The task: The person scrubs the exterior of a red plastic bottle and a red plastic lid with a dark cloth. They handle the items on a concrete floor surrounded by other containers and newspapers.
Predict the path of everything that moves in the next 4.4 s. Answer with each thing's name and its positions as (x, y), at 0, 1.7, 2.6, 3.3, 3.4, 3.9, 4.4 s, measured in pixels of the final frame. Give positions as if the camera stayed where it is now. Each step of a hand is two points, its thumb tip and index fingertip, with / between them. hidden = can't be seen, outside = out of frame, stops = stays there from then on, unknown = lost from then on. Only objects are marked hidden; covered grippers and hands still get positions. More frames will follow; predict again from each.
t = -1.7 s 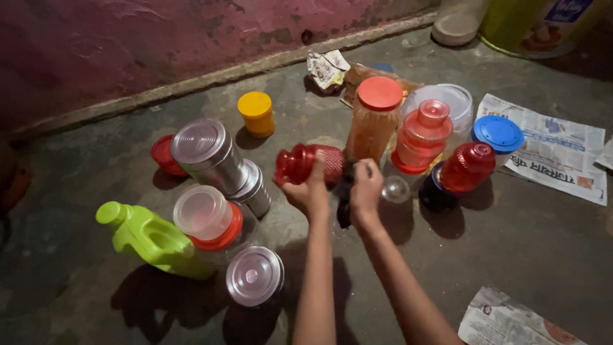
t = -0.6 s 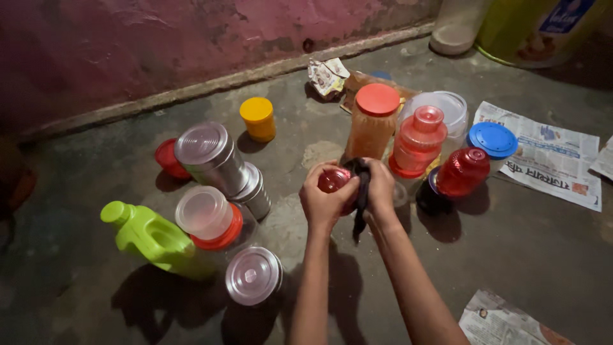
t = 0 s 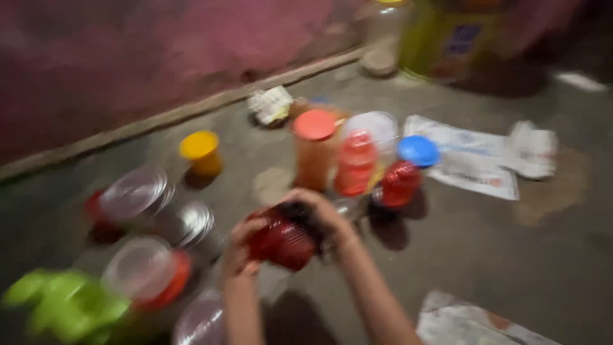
dark red textured plastic bottle: (283, 240) hidden (278, 109) (289, 114) (290, 112) (300, 117) (300, 117)
dark cloth: (305, 220) (301, 38) (325, 96) (332, 102) (333, 99) (232, 127) (153, 146)
right hand: (290, 196)/(282, 201) outside (276, 96)/(284, 80) (291, 104)/(299, 87) (290, 101)/(300, 83) (196, 127)/(202, 107) (109, 128)/(125, 122)

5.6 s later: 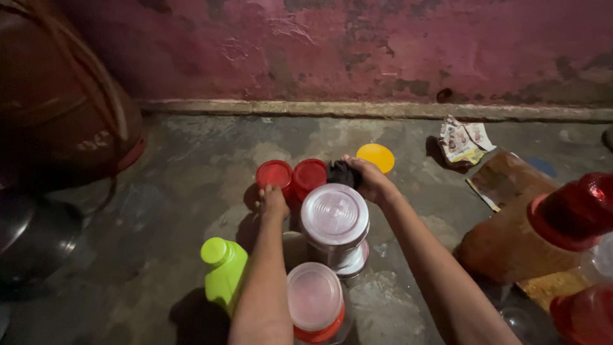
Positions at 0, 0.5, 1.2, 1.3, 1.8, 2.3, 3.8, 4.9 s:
dark cloth: (343, 175) (349, 180) (350, 181) (349, 180) (358, 180) (445, 195) (451, 335) (447, 317)
small red plastic container with lid: (274, 178) (272, 188) (272, 192) (272, 190) (264, 145) (383, 143) (449, 343) (446, 335)
left hand: (282, 207)/(278, 188) (281, 212)/(276, 196) (279, 205)/(277, 194) (277, 200)/(277, 192) (271, 162)/(272, 152) (371, 158)/(378, 144) outside/(439, 301) outside/(432, 303)
right hand: (347, 156)/(342, 162) (354, 162)/(348, 169) (353, 163)/(347, 168) (352, 162)/(346, 167) (360, 151)/(355, 151) (439, 150)/(437, 158) outside/(434, 337) (459, 340)/(457, 301)

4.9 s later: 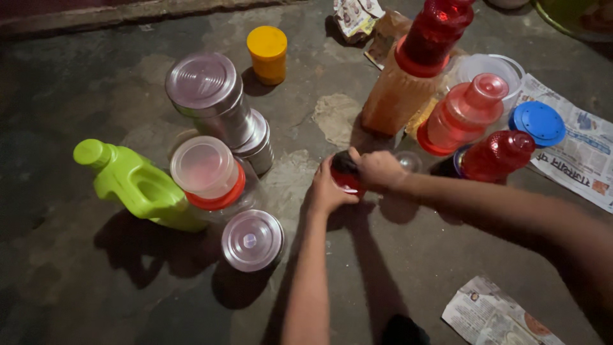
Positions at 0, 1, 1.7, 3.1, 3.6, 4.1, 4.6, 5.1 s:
dark cloth: (347, 166) (334, 152) (348, 176) (333, 171) (352, 155) (374, 187) (354, 172) (347, 183)
small red plastic container with lid: (347, 179) (338, 170) (338, 166) (347, 180) (333, 166) (333, 163) (330, 156) (330, 156)
left hand: (352, 195)/(333, 158) (351, 181)/(315, 155) (352, 179)/(329, 147) (367, 177)/(336, 161) (350, 176)/(317, 153) (352, 176)/(312, 152) (339, 162)/(314, 152) (346, 171)/(315, 154)
right hand: (356, 180)/(354, 152) (337, 155)/(332, 142) (355, 177)/(340, 178) (335, 151)/(328, 164) (361, 168)/(345, 153) (392, 176)/(400, 154) (358, 148)/(358, 132) (337, 172)/(328, 164)

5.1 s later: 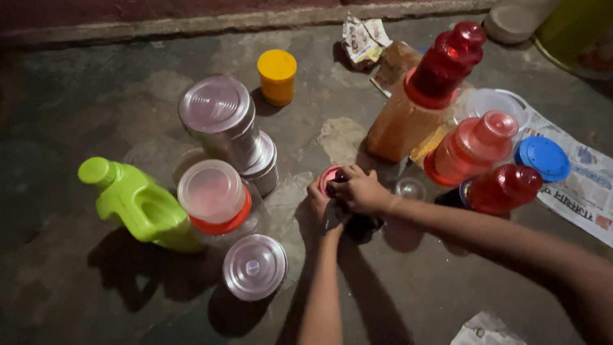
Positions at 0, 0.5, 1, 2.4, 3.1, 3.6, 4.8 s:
dark cloth: (351, 211) (350, 210) (341, 188) (334, 192) (362, 217) (391, 218) (377, 195)
small red plastic container with lid: (334, 184) (330, 184) (339, 186) (334, 185) (344, 187) (347, 200) (350, 202)
left hand: (350, 199)/(319, 181) (344, 203)/(320, 179) (346, 186)/(334, 170) (337, 200)/(331, 192) (348, 202)/(329, 182) (368, 223)/(314, 188) (369, 221)/(325, 193)
right hand: (341, 200)/(331, 191) (337, 194)/(328, 185) (334, 179)/(329, 167) (328, 188)/(334, 173) (362, 207)/(350, 198) (395, 190)/(399, 179) (374, 152)/(376, 142)

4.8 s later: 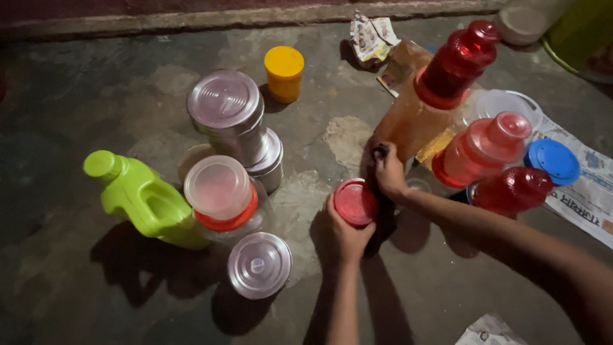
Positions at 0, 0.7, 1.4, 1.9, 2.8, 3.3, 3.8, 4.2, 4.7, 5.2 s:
dark cloth: (382, 196) (386, 222) (380, 218) (387, 196) (396, 220) (382, 213) (389, 220) (383, 203) (387, 218) (389, 220)
left hand: (374, 222)/(331, 192) (380, 231)/(350, 185) (380, 219)/(350, 181) (351, 196)/(341, 184) (358, 202)/(352, 180) (351, 204)/(341, 183) (374, 228)/(340, 177) (358, 211)/(341, 183) (347, 199)/(337, 181) (351, 204)/(342, 183)
right hand: (380, 153)/(382, 143) (365, 217)/(349, 211) (354, 203)/(352, 195) (366, 187)/(375, 181) (358, 198)/(357, 189) (355, 190)/(362, 183) (389, 194)/(390, 186) (368, 195)/(373, 188) (345, 193)/(346, 187) (350, 206)/(350, 195)

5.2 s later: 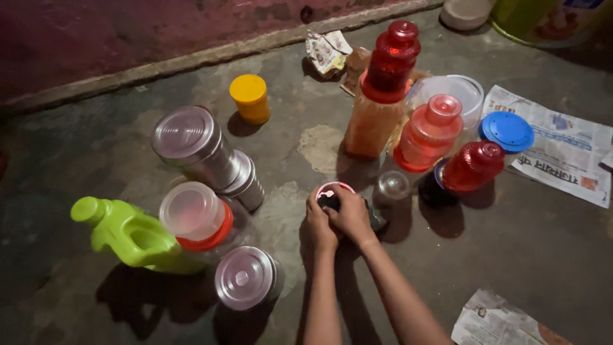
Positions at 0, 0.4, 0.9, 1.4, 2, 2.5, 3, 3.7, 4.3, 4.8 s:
dark cloth: (364, 213) (367, 211) (366, 212) (364, 209) (351, 222) (380, 211) (338, 197) (342, 208) (374, 210) (348, 211)
small red plastic container with lid: (332, 198) (330, 200) (337, 203) (331, 205) (331, 203) (338, 209) (332, 210) (334, 212) (332, 214) (324, 209)
left hand: (330, 205)/(317, 187) (322, 198)/(316, 188) (332, 211)/(313, 197) (346, 212)/(317, 189) (344, 217)/(316, 195) (349, 222)/(313, 196) (323, 192)/(323, 187) (319, 198)/(317, 192) (305, 194)/(308, 194) (314, 193)/(318, 194)
right hand: (326, 207)/(324, 197) (328, 189)/(334, 183) (348, 194)/(355, 192) (330, 192)/(334, 184) (337, 219)/(334, 207) (379, 170)/(379, 163) (342, 187)/(348, 190) (341, 202)/(348, 192) (388, 198)/(385, 187) (324, 188)/(338, 189)

